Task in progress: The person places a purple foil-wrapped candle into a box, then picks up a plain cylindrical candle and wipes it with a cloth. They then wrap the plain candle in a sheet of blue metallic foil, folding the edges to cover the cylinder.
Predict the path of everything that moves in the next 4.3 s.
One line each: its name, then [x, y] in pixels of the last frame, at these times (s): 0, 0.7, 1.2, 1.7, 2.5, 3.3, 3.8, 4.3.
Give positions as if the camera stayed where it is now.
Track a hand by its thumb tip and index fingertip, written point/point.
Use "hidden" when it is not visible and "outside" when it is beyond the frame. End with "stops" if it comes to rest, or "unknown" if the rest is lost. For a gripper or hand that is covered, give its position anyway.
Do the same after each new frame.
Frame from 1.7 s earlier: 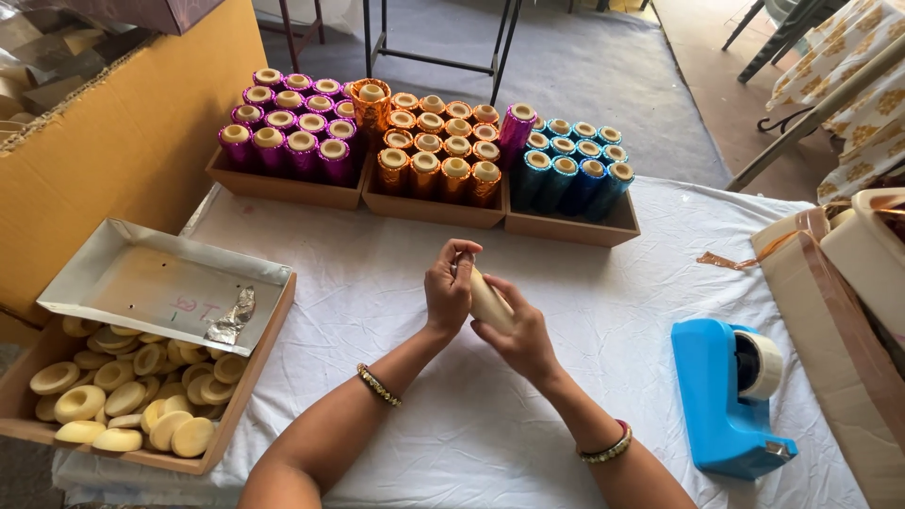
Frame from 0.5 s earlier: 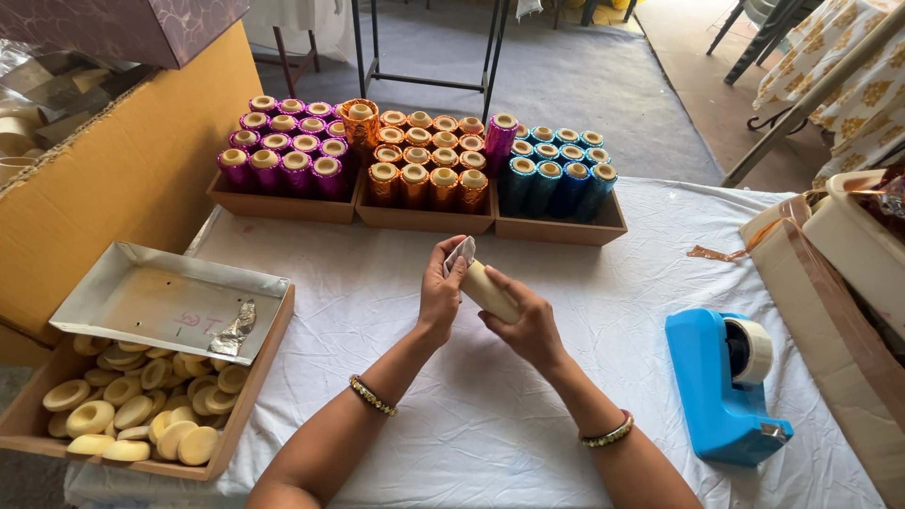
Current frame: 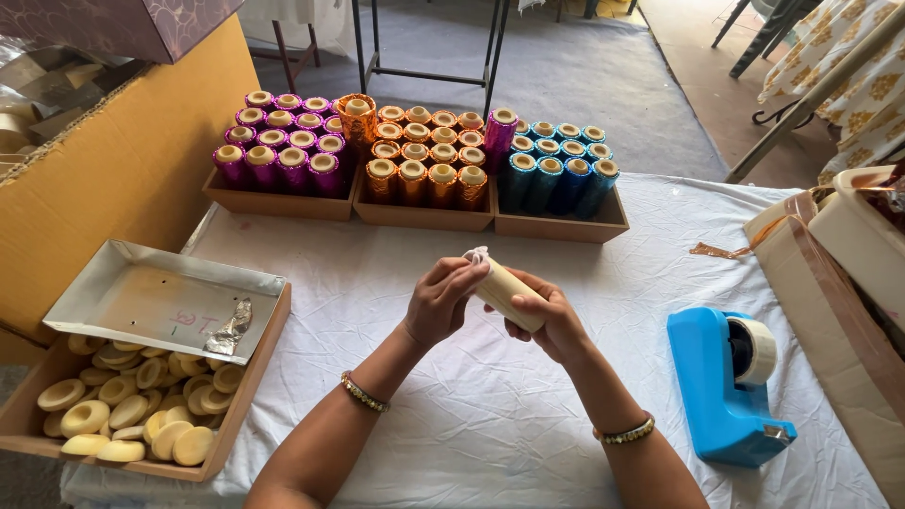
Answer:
plain cream cylindrical candle: [508, 294] [509, 282] [515, 284] [507, 273] stops
small pale pink cloth: [477, 257] [464, 264] [409, 252] stops
blue metallic foil sheet: hidden hidden hidden outside outside outside [772, 215] [507, 338]
left hand: [477, 280]/[487, 263] [445, 242]/[459, 235] [376, 246]/[376, 212] [400, 245]/[399, 224] [395, 244]/[398, 235] [394, 242]/[398, 232] [485, 274]/[483, 242] [480, 308]/[480, 256]
right hand: [517, 298]/[491, 272] [499, 305]/[509, 265] [502, 308]/[522, 262] [843, 278]/[851, 250] outside outside [785, 241]/[784, 216] [512, 305]/[518, 234]

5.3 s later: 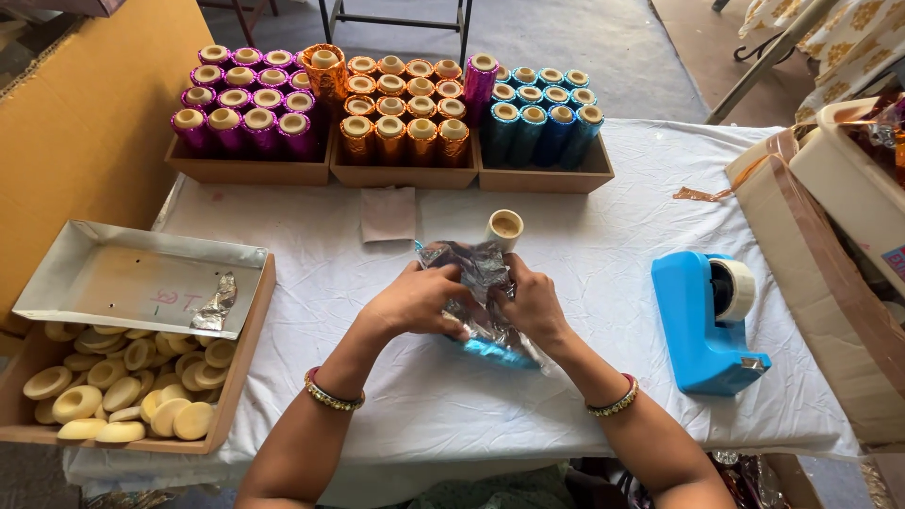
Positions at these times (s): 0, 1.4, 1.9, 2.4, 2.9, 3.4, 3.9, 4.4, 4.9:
blue metallic foil sheet: [478, 300] [483, 287] [483, 291] [474, 277] [479, 295] [471, 292] [462, 277] [439, 291] [448, 285]
left hand: [466, 334]/[469, 313] [436, 290]/[430, 287] [440, 289]/[429, 285] [444, 262]/[430, 270] [457, 285]/[460, 279] [465, 280]/[467, 283] [441, 272]/[444, 264] [428, 258]/[437, 265] [458, 341]/[471, 265]
right hand: [494, 291]/[500, 261] [437, 336]/[440, 309] [444, 339]/[440, 332] [474, 304]/[468, 301] [498, 285]/[486, 270] [481, 291]/[480, 294] [489, 288]/[488, 292] [455, 338]/[446, 314] [489, 259]/[501, 219]

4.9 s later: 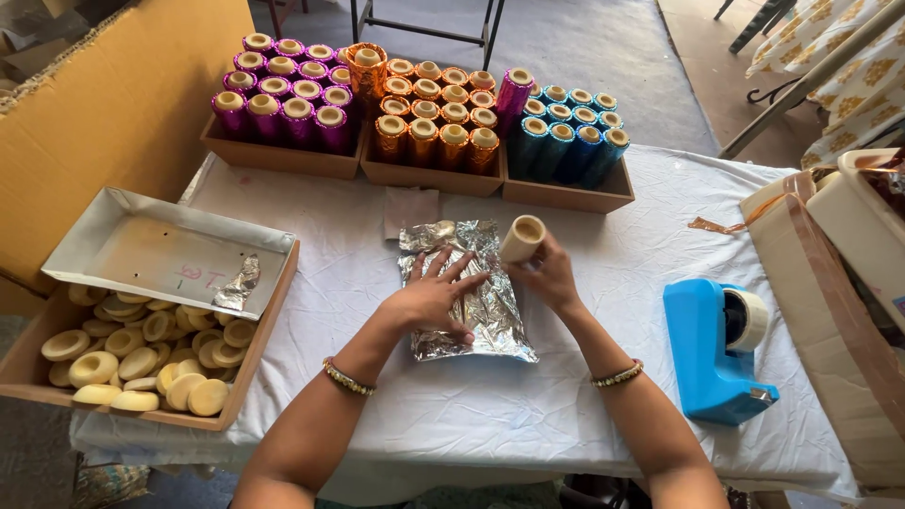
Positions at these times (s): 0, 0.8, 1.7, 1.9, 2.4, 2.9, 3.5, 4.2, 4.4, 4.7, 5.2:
plain cream cylindrical candle: [520, 242] [476, 313] [482, 300] [484, 295] [470, 296] [467, 296] hidden hidden hidden hidden hidden
blue metallic foil sheet: [464, 291] [461, 287] [450, 266] [453, 268] [454, 271] [455, 274] [453, 272] [458, 279] stops
left hand: [468, 347]/[486, 274] [444, 290]/[478, 243] [466, 313]/[462, 306] [466, 303]/[458, 297] [449, 315]/[452, 267] [413, 317]/[429, 270] [422, 292]/[426, 285] [469, 304]/[464, 299] [469, 310]/[462, 303] [469, 311]/[466, 295] [467, 305]/[465, 282]
right hand: [505, 269]/[519, 232] [489, 336]/[489, 302] [501, 306]/[489, 292] [496, 327]/[485, 289] [491, 317]/[486, 292] [493, 312]/[487, 291] [492, 311]/[489, 290] [507, 298]/[495, 270] [502, 295]/[487, 266] [508, 293]/[501, 262] [486, 330]/[483, 301]

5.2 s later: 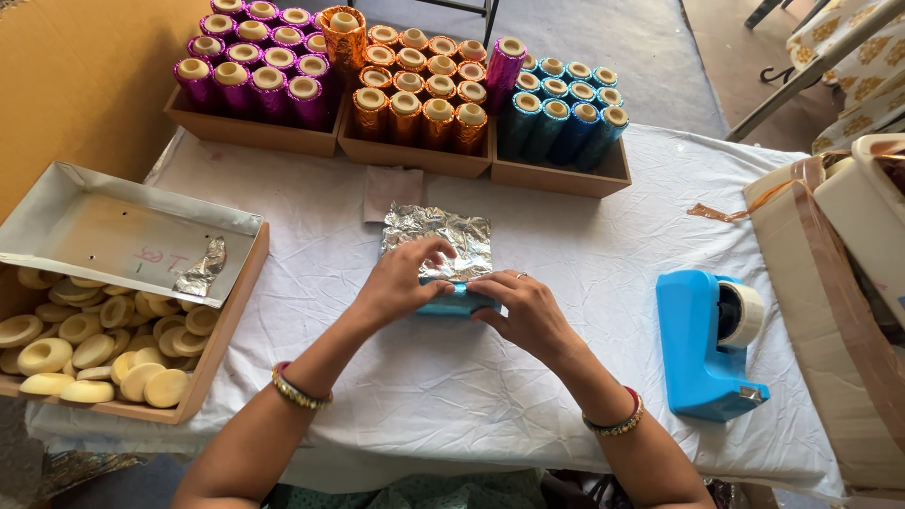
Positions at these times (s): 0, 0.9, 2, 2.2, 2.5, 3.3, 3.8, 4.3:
left hand: [453, 291]/[451, 267] [457, 298]/[464, 261] [457, 298]/[451, 265] [449, 301]/[451, 263] [456, 291]/[451, 254] [458, 266]/[451, 248] [462, 261]/[450, 246] [464, 268]/[448, 242]
right hand: [473, 316]/[470, 287] [477, 297]/[478, 266] [475, 304]/[483, 274] [476, 298]/[482, 270] [480, 287]/[488, 263] [485, 268]/[490, 256] [481, 285]/[490, 255] [480, 273]/[484, 249]

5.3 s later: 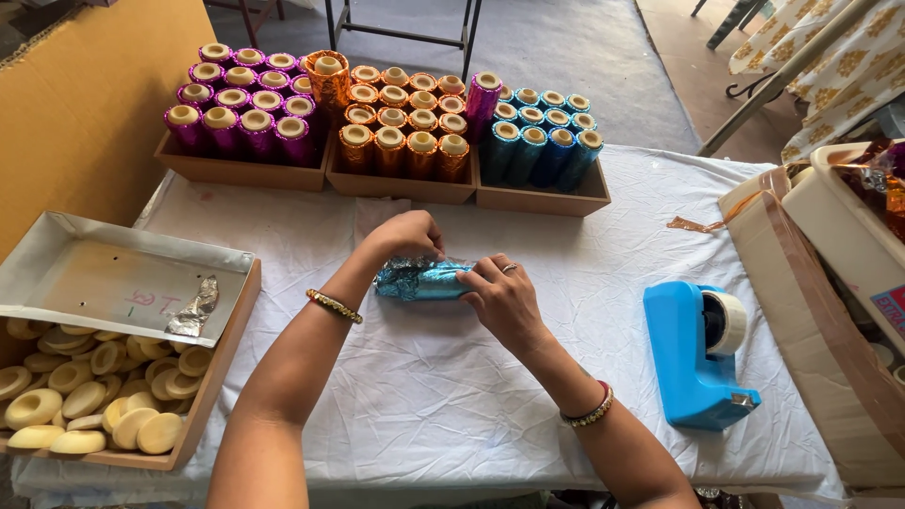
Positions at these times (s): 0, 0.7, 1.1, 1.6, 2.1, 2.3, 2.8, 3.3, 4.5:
blue metallic foil sheet: [431, 280] [433, 280] [443, 288] [440, 291] [441, 284] [443, 283] [447, 276] [443, 271] [442, 252]
left hand: [438, 260]/[438, 253] [440, 262]/[441, 257] [446, 286]/[439, 275] [447, 294]/[443, 262] [447, 315]/[446, 282] [438, 300]/[446, 273] [445, 287]/[442, 263] [424, 278]/[441, 252] [431, 250]/[436, 241]
right hand: [462, 298]/[458, 276] [463, 297]/[460, 273] [464, 302]/[460, 280] [465, 310]/[458, 281] [465, 307]/[463, 279] [468, 301]/[462, 275] [468, 292]/[459, 261] [466, 288]/[460, 260] [464, 267]/[460, 241]

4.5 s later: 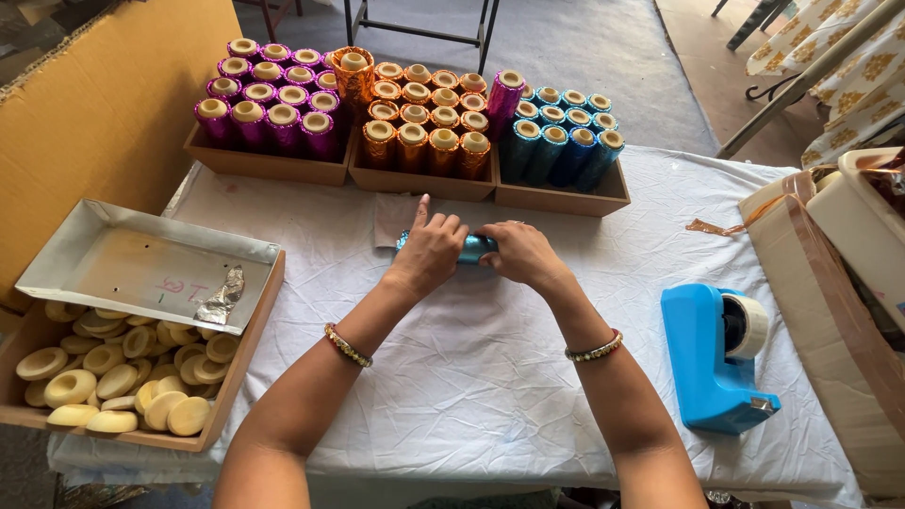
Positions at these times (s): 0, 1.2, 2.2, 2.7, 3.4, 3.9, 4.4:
blue metallic foil sheet: [461, 247] [461, 239] [476, 252] [464, 234] [448, 208] [464, 207] [463, 216]
left hand: [449, 245]/[455, 237] [453, 259]/[457, 226] [455, 261]/[482, 217] [455, 268]/[457, 198] [475, 232]/[452, 224] [479, 238]/[461, 228] [470, 251]/[473, 217]
right hand: [482, 263]/[479, 237] [481, 255]/[471, 221] [471, 265]/[476, 236] [464, 271]/[465, 247] [461, 248]/[475, 224] [480, 240]/[491, 211] [473, 255]/[470, 226]

